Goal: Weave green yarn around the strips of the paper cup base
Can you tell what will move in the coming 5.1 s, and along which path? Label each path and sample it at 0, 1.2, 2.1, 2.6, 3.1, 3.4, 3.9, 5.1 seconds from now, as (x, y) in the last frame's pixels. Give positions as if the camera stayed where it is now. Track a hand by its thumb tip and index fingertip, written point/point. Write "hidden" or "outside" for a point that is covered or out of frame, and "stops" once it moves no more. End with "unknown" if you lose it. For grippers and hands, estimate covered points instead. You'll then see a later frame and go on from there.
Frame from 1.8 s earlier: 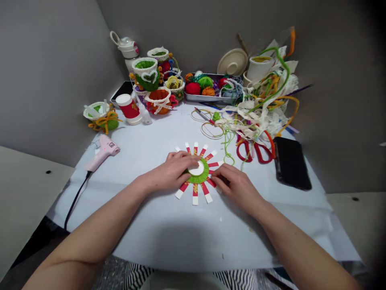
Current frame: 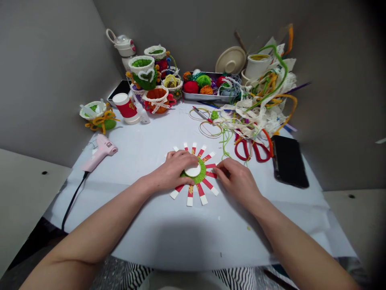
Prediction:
left hand: (195, 183)/(199, 169) (188, 173)/(201, 169) (194, 181)/(200, 171) (194, 182)/(200, 171) (194, 181)/(201, 168) (199, 183)/(200, 163) (188, 171)/(202, 168) (193, 177)/(201, 171)
right hand: (217, 169)/(219, 175) (213, 175)/(212, 179) (222, 199)/(225, 209) (221, 180)/(223, 186) (215, 171)/(217, 176) (215, 171)/(217, 176) (213, 174)/(212, 178) (223, 187)/(223, 194)

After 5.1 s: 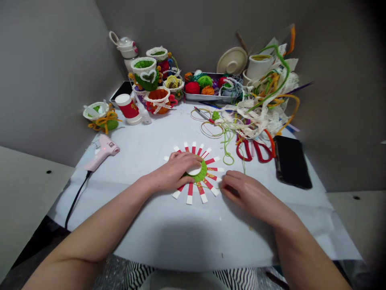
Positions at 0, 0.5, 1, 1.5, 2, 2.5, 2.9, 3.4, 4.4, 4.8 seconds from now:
left hand: (194, 177)/(202, 171) (196, 178)/(202, 170) (194, 174)/(202, 161) (197, 180)/(204, 167) (197, 181)/(203, 167) (198, 181)/(203, 168) (197, 181)/(204, 168) (202, 180)/(203, 158) (195, 183)/(204, 168) (196, 183)/(203, 168)
right hand: (225, 187)/(225, 194) (217, 170)/(217, 174) (216, 173)/(217, 177) (215, 177)/(215, 182) (223, 192)/(222, 199) (228, 191)/(230, 197) (220, 169)/(224, 175) (218, 169)/(221, 174) (219, 183)/(216, 188) (225, 197)/(226, 208)

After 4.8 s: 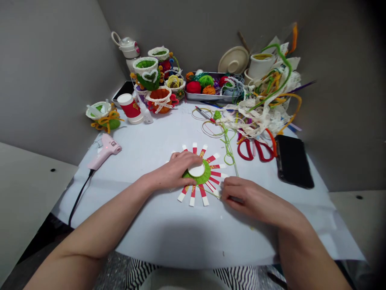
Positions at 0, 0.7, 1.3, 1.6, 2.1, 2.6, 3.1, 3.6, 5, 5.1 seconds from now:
left hand: (197, 182)/(204, 167) (197, 182)/(204, 167) (197, 176)/(203, 167) (197, 173)/(203, 165) (195, 173)/(203, 165) (200, 176)/(203, 163) (192, 173)/(203, 161) (198, 181)/(203, 169) stops
right hand: (226, 196)/(227, 207) (222, 175)/(224, 180) (220, 171)/(222, 176) (220, 171)/(222, 176) (221, 171)/(223, 176) (221, 171)/(224, 175) (217, 175)/(218, 180) (217, 179)/(216, 183) (214, 170)/(218, 176) (213, 171)/(218, 177)

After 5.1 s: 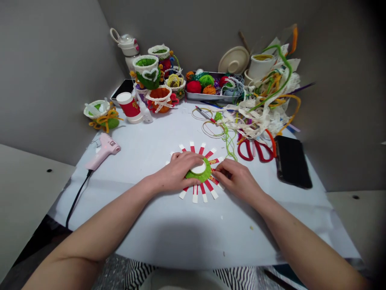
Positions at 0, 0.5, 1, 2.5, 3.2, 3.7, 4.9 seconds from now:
left hand: (201, 182)/(205, 167) (195, 170)/(203, 160) (193, 171)/(203, 164) (199, 178)/(204, 166) (204, 179)/(204, 160) (191, 172)/(206, 162) (200, 179)/(206, 162)
right hand: (214, 171)/(219, 177) (215, 173)/(215, 176) (216, 176)/(212, 179) (222, 176)/(222, 181) (219, 172)/(220, 177) (218, 180)/(214, 184) (224, 185)/(225, 191)

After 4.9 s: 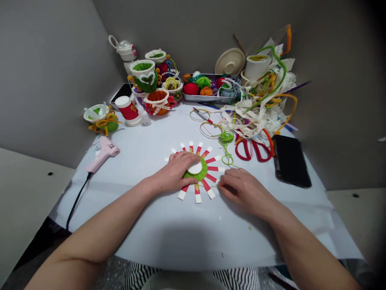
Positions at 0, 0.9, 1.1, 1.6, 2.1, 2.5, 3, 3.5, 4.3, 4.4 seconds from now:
green yarn with small ball: (226, 139) (226, 139) (227, 139) (226, 139) (230, 142) (232, 146) (231, 148) stops
left hand: (198, 180)/(203, 163) (199, 177)/(200, 159) (192, 173)/(201, 161) (195, 181)/(202, 164) (195, 181)/(202, 163) (195, 181)/(202, 164) (195, 181)/(202, 164) (196, 181)/(202, 162) (190, 175)/(201, 161) (194, 178)/(201, 161)
right hand: (221, 185)/(222, 191) (215, 171)/(217, 176) (213, 175)/(213, 179) (216, 179)/(215, 183) (222, 198)/(227, 207) (223, 197)/(228, 205) (224, 190)/(233, 199) (215, 169)/(224, 178) (216, 174)/(217, 179) (216, 174)/(217, 179)

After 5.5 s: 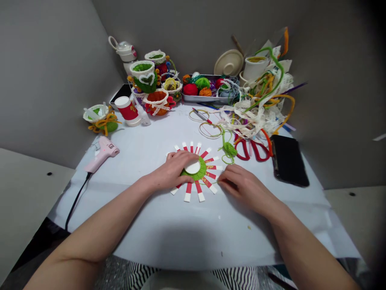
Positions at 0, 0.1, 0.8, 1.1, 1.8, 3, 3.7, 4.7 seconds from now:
green yarn with small ball: (229, 150) (229, 150) (229, 150) (229, 150) (229, 151) (229, 155) (229, 155) (231, 162)
left hand: (194, 179)/(201, 162) (194, 179)/(201, 162) (197, 175)/(200, 161) (191, 169)/(199, 160) (194, 178)/(200, 165) (193, 175)/(199, 167) (199, 174)/(199, 157) (192, 178)/(203, 163)
right hand: (220, 181)/(220, 186) (218, 176)/(219, 181) (215, 170)/(217, 174) (214, 173)/(215, 177) (216, 185)/(215, 189) (216, 171)/(217, 175) (217, 172)/(217, 176) (218, 190)/(217, 195)

